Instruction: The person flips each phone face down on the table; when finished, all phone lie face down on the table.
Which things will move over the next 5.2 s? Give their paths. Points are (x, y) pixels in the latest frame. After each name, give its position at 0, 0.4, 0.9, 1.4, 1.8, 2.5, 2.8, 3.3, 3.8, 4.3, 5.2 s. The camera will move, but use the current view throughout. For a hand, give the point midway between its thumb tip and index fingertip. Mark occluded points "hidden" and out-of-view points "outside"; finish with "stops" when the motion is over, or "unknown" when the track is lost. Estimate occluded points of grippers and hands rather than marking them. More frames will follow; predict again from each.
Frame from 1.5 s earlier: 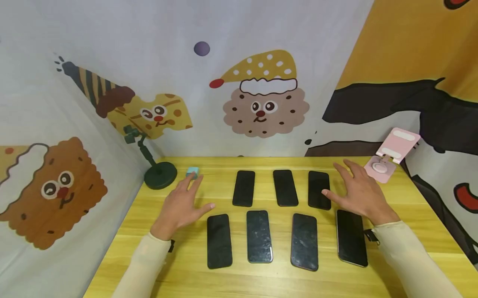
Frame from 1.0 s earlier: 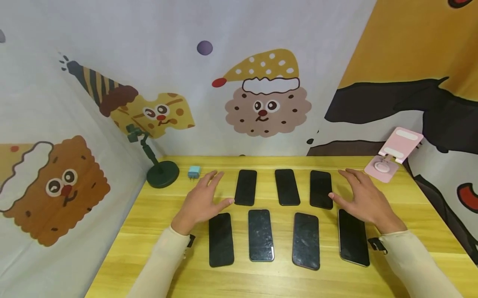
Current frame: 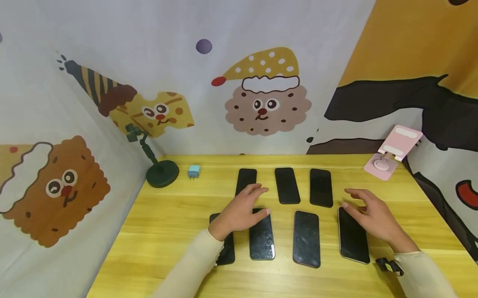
white smartphone: (353, 235) (353, 235) (353, 235) (353, 235) (353, 235) (355, 235) (355, 233) (355, 232) (354, 229) (359, 231) (361, 228)
left hand: (270, 200) (288, 207) (309, 218) (327, 221) (341, 225) (346, 223) (345, 222) (354, 225) stops
right hand: (346, 198) (353, 204) (359, 208) (364, 212) (364, 219) (363, 221) (361, 221) (354, 221) (350, 217) (357, 219) (368, 214)

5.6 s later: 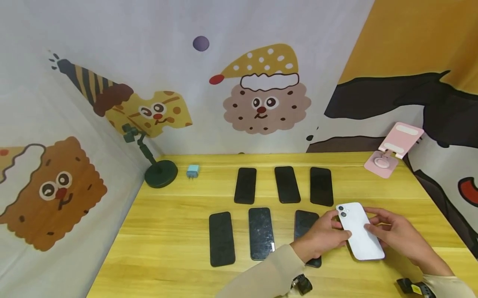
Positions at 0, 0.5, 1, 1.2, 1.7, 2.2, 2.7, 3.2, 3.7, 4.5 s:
left hand: (350, 224) (353, 226) (350, 226) (349, 226) (344, 225) (320, 220) (303, 221) (301, 221) (296, 216) (297, 217)
right hand: (366, 218) (366, 221) (365, 225) (365, 226) (359, 220) (340, 216) (323, 216) (318, 222) (314, 219) (307, 221)

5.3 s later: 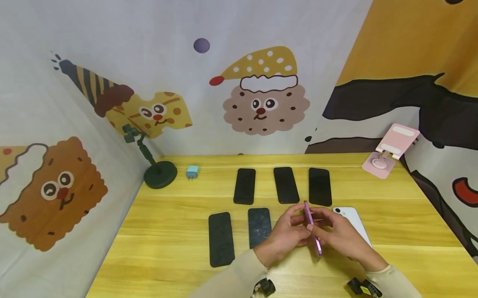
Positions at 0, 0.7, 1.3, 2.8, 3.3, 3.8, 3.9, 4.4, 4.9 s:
left hand: (312, 219) (310, 221) (305, 219) (308, 225) (304, 224) (285, 223) (281, 224) (261, 224) (254, 220)
right hand: (309, 219) (322, 216) (321, 214) (318, 223) (318, 224) (309, 218) (304, 218) (285, 216) (270, 220)

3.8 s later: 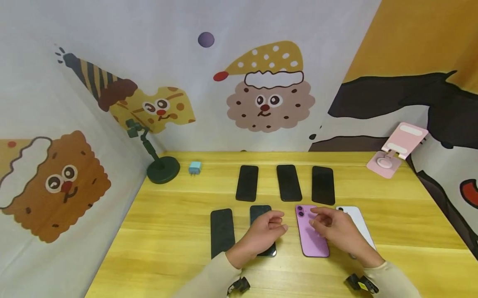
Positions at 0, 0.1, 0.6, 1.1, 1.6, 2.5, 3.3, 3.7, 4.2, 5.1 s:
teal smartphone: (263, 230) (263, 230) (263, 230) (263, 231) (262, 230) (266, 229) (273, 231) (277, 231) (278, 230) (274, 228)
left hand: (288, 221) (283, 222) (263, 222) (256, 218) (254, 214) (260, 213) (274, 222) (273, 225) (269, 221) (266, 218)
right hand: (311, 217) (307, 217) (287, 214) (272, 218) (271, 218) (270, 220) (271, 221) (279, 220) stops

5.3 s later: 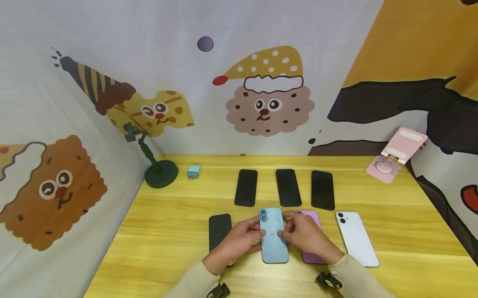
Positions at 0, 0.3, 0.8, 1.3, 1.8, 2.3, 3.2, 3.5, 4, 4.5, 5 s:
left hand: (266, 224) (267, 225) (268, 227) (262, 226) (247, 222) (228, 221) (209, 223) (205, 218) (205, 220) (218, 222) (225, 221)
right hand: (281, 225) (280, 227) (282, 226) (276, 220) (255, 217) (238, 218) (230, 224) (226, 228) (226, 229) (226, 227) (227, 219)

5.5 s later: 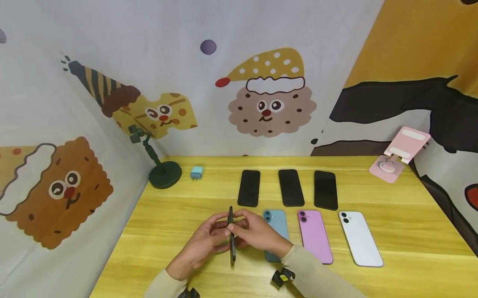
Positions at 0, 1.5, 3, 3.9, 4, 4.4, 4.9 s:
left hand: (231, 222) (228, 220) (231, 220) (234, 201) (235, 197) (236, 185) (242, 183)
right hand: (230, 222) (243, 217) (249, 223) (250, 205) (250, 201) (255, 189) (258, 186)

